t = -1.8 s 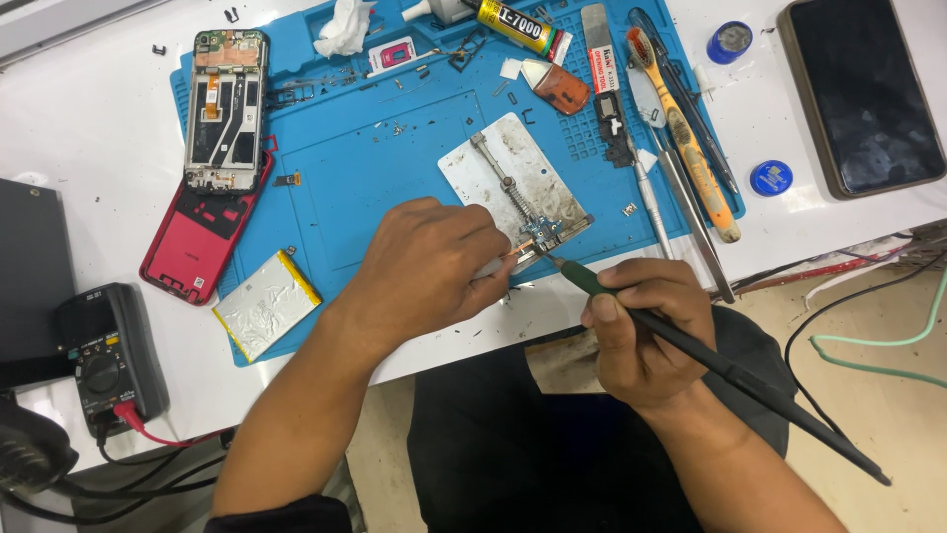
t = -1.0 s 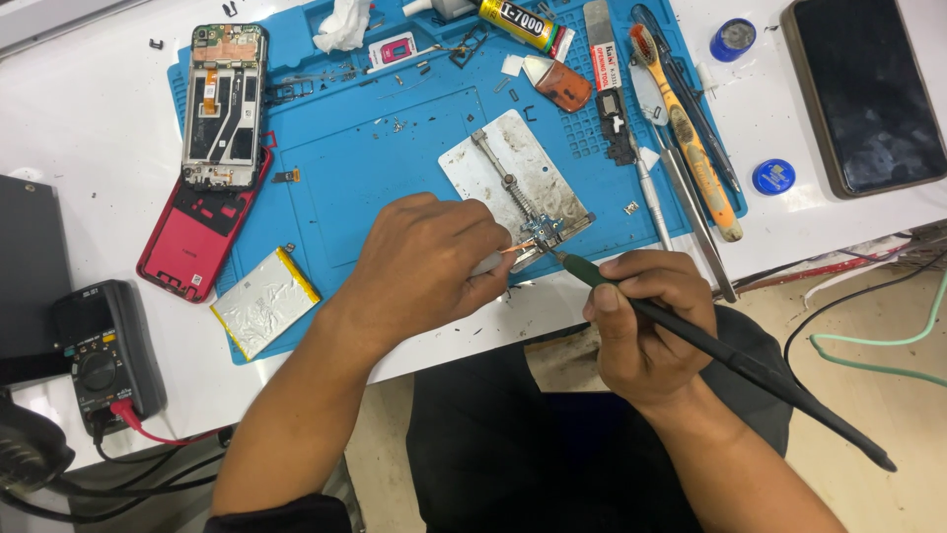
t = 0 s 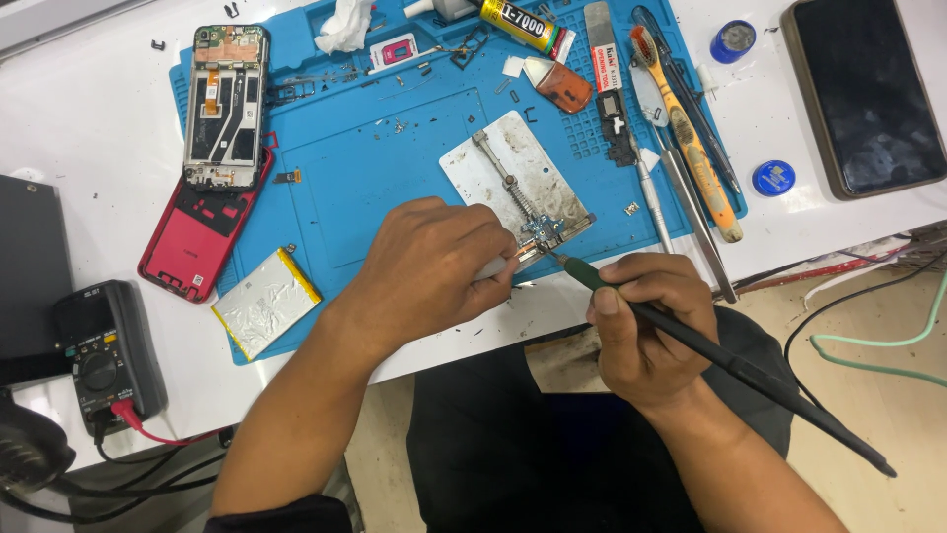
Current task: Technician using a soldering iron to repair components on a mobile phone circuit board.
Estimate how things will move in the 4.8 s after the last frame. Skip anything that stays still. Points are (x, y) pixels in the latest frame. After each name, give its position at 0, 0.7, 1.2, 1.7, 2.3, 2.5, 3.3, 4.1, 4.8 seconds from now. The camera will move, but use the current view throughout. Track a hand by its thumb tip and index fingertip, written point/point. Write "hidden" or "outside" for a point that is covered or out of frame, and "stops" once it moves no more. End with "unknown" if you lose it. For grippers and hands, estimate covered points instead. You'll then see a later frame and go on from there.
black soldering iron with green grip: (679, 330) (677, 331) (675, 332) (686, 331) (685, 336) (681, 334) (677, 324) (680, 312) (684, 303)
right hand: (616, 283)/(628, 290) (612, 285)/(625, 290) (612, 287)/(625, 294) (622, 284)/(631, 287) (623, 284)/(636, 286) (620, 286)/(630, 287) (619, 282)/(634, 287) (625, 276)/(639, 280) (624, 266)/(635, 271)

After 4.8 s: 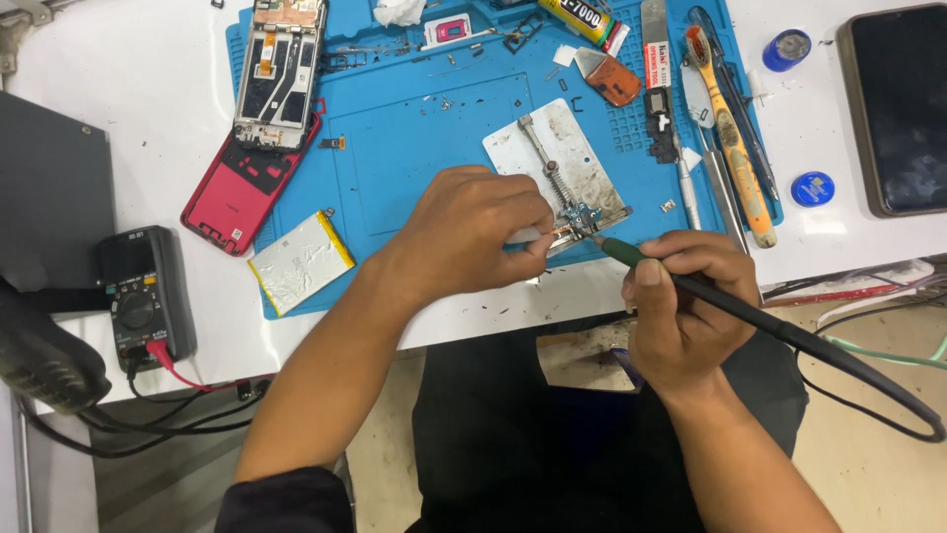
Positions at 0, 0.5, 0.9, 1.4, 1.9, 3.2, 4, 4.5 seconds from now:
black soldering iron with green grip: (716, 298) (725, 293) (725, 297) (726, 291) (724, 296) (721, 302) (731, 311) (718, 306)
right hand: (660, 256)/(670, 263) (662, 256)/(672, 266) (663, 255)/(675, 264) (660, 255)/(674, 264) (662, 258)/(673, 268) (668, 259)/(675, 272) (678, 268)/(686, 277) (666, 263)/(675, 270)

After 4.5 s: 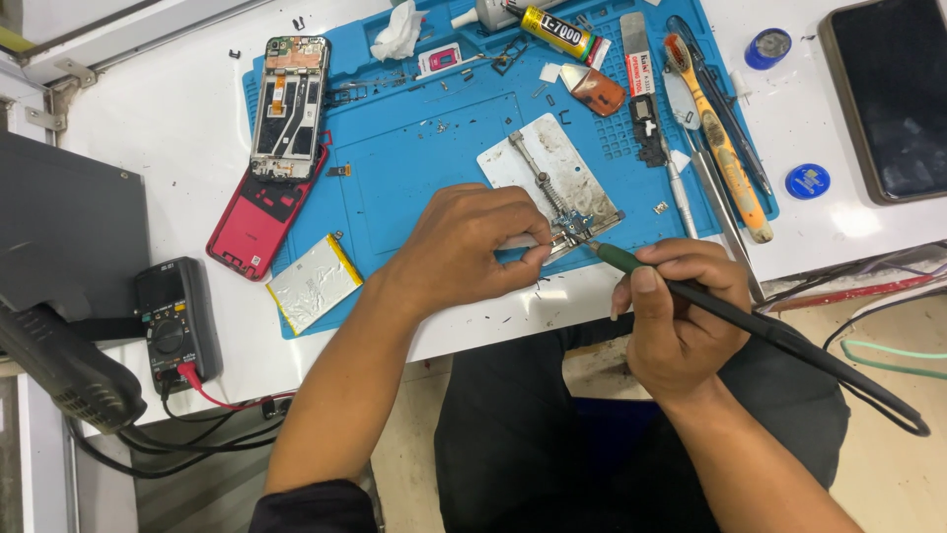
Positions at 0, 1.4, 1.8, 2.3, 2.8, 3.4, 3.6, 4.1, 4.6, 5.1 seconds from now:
white spool of copper desoldering wick: (521, 241) (524, 245) (528, 249) (531, 257) (537, 264) (538, 268) (539, 268) (540, 271) (540, 272) (533, 251)
left hand: (548, 243)/(547, 245) (548, 249)/(546, 251) (549, 253)/(545, 256) (553, 258)/(550, 260) (559, 261)/(554, 265) (559, 260)/(551, 271) (560, 260)/(550, 272) (563, 264)/(551, 274) (563, 267)/(556, 272) (554, 249)/(560, 246)
right hand: (657, 264)/(668, 271) (645, 268)/(658, 275) (639, 267)/(656, 276) (636, 265)/(651, 274) (635, 265)/(650, 273) (632, 264)/(649, 276) (632, 265)/(650, 277) (632, 264)/(649, 275) (634, 264)/(648, 277) (643, 270)/(660, 281)

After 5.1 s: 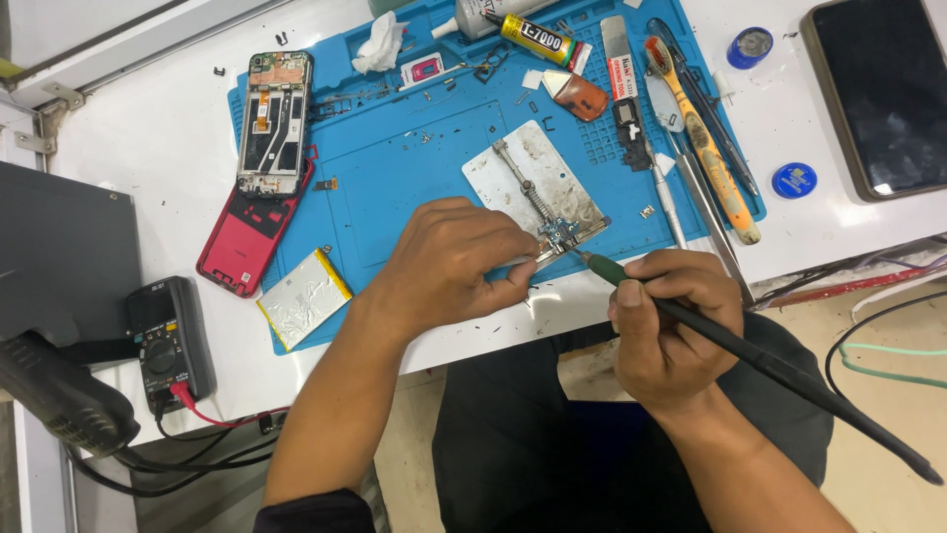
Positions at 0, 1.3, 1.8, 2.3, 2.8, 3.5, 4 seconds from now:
white spool of copper desoldering wick: (516, 262) (504, 255) (504, 249) stops
left hand: (537, 259)/(543, 256) (526, 255)/(525, 253) (527, 245)/(523, 244) (527, 238)/(525, 237) (527, 245)/(520, 244) (530, 236)/(522, 235) (525, 235)/(521, 234)

